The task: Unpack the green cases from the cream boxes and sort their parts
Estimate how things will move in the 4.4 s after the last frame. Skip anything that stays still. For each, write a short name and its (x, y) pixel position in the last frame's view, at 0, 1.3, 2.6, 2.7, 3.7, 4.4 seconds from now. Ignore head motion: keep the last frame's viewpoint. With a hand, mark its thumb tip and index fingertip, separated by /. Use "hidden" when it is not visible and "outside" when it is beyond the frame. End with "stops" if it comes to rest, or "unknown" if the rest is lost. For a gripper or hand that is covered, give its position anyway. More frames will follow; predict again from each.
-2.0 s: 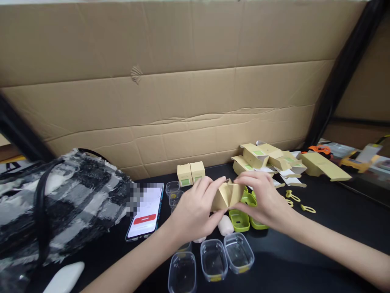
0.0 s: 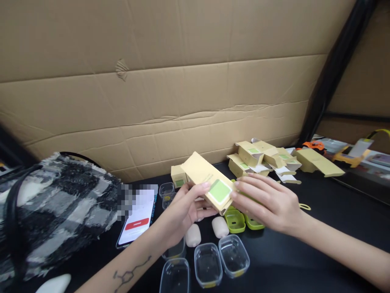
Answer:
cream cardboard box: (208, 181) (221, 174) stops
green case lid: hidden hidden (240, 204) (247, 193) (251, 199) (253, 201)
clear plastic cover: hidden hidden (226, 223) (224, 217) (170, 182) (186, 185)
white roller: hidden hidden (234, 216) (240, 200) (246, 208) (248, 211)
left hand: (210, 183)/(213, 180) (196, 171)/(198, 172) (232, 213)/(224, 201) (222, 195)/(230, 199) (177, 190)/(177, 173) (189, 188)/(188, 191)
right hand: (239, 200)/(233, 203) (245, 171)/(237, 172) (242, 187)/(244, 198) (248, 175)/(248, 187) (246, 176)/(239, 187) (245, 178)/(242, 190)

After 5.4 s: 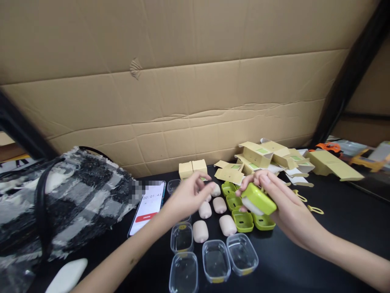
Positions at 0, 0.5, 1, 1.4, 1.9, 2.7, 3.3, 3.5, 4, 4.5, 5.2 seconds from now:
green case lid: (260, 199) (229, 200) (237, 211) (235, 219) (239, 224) (278, 201) (285, 186) (277, 195) (234, 198) (233, 197) (234, 206)
white roller: (252, 206) (219, 204) (229, 220) (230, 230) (229, 231) (223, 235) (213, 224) (215, 224) (216, 229) stops
yellow pull loop: hidden hidden hidden (241, 203) (252, 201) (278, 198) (285, 185) (277, 192) (247, 193) (244, 197) (223, 198)
left hand: (213, 186)/(213, 185) (250, 213)/(233, 195) (257, 231)/(242, 205) (252, 245)/(252, 193) (249, 251)/(235, 185) (233, 276)/(237, 200) (219, 236)/(224, 223) (220, 236)/(225, 220) (243, 202)/(244, 199) (240, 205)/(233, 192) (239, 217)/(236, 208)
right hand: (260, 179)/(253, 191) (244, 223)/(238, 199) (248, 232)/(237, 212) (251, 232)/(234, 226) (250, 241)/(229, 222) (295, 212)/(271, 181) (294, 192)/(280, 168) (282, 202)/(271, 176) (248, 209)/(244, 186) (243, 194)/(246, 199) (243, 205)/(250, 212)

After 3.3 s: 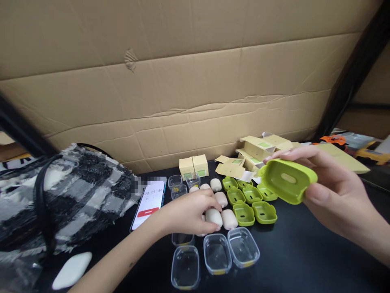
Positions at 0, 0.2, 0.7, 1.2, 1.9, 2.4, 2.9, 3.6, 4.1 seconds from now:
green case lid: (288, 180) (280, 189) (234, 192) (234, 192) (235, 201) (259, 214) (291, 207) (283, 210) (283, 210)
yellow pull loop: (288, 178) (280, 186) (248, 187) (245, 192) (224, 193) (244, 209) (241, 206) (264, 237) (267, 170)
left hand: (220, 230)/(225, 217) (221, 230)/(225, 214) (244, 196)/(245, 193) (241, 200)/(234, 186) (240, 211)/(237, 203) (241, 217)/(240, 214) (236, 212)/(234, 212) (253, 241)/(256, 233) (187, 161)/(190, 162)
right hand: (298, 185)/(283, 161) (285, 196)/(273, 169) (249, 203)/(244, 180) (244, 189)/(247, 193) (244, 199)/(251, 206) (259, 223)/(250, 198) (282, 218)/(298, 219) (276, 233)/(269, 234) (263, 171)/(258, 170)

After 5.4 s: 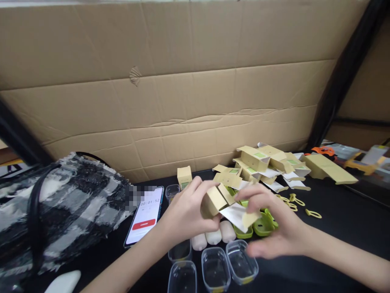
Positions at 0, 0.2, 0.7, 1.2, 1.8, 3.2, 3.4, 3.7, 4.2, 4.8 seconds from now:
cream cardboard box: (221, 200) (222, 201) (222, 200) (214, 179) (216, 182) (293, 153) (293, 161) stops
green case lid: hidden (222, 197) (241, 188) (264, 191) (257, 191) (291, 148) (296, 144) (251, 184) (243, 214) (262, 197)
clear plastic cover: hidden hidden (230, 195) hidden hidden hidden hidden (252, 198) (237, 228) (172, 219)
white roller: hidden hidden hidden hidden hidden hidden hidden (251, 194) (238, 223) (260, 208)
yellow pull loop: hidden hidden hidden (264, 189) hidden hidden hidden (254, 169) hidden hidden
left hand: (217, 216)/(218, 182) (213, 209)/(218, 194) (214, 207)/(220, 196) (211, 183)/(194, 172) (210, 176)/(213, 178) (215, 186)/(209, 171) (216, 187)/(210, 173) (241, 207)/(229, 189) (251, 231)/(238, 196) (179, 231)/(181, 202)
right hand: (245, 233)/(247, 210) (248, 210)/(238, 210) (246, 184)/(245, 188) (251, 188)/(250, 182) (254, 208)/(250, 214) (276, 135)/(284, 143) (283, 130)/(294, 139) (245, 173)/(241, 175) (244, 196)/(241, 206) (249, 187)/(248, 188)

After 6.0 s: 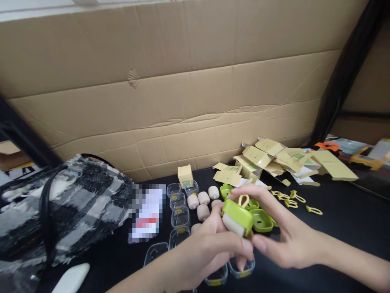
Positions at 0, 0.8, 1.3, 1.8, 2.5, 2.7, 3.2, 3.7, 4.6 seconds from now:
green case lid: (238, 215) (259, 177) (250, 196) (236, 204) (235, 208) (232, 200) (238, 223) (273, 250) (259, 252)
white roller: (233, 225) (205, 211) (208, 205) hidden hidden hidden hidden hidden (211, 209)
yellow pull loop: (244, 201) (259, 178) (250, 194) (246, 200) (245, 203) (225, 202) (227, 209) (230, 207) (258, 251)
left hand: (258, 252)/(252, 221) (215, 231)/(216, 205) (211, 212)/(212, 203) (239, 216)/(238, 212) (242, 222)/(238, 202) (239, 213)/(235, 202) (249, 231)/(241, 222) (230, 209)/(225, 208) (261, 257)/(253, 252)
right hand: (249, 238)/(235, 199) (257, 188)/(262, 166) (251, 209)/(252, 179) (240, 223)/(239, 200) (240, 203)/(240, 204) (241, 213)/(232, 186) (240, 232)/(228, 215) (281, 275)/(278, 256) (262, 256)/(262, 259)

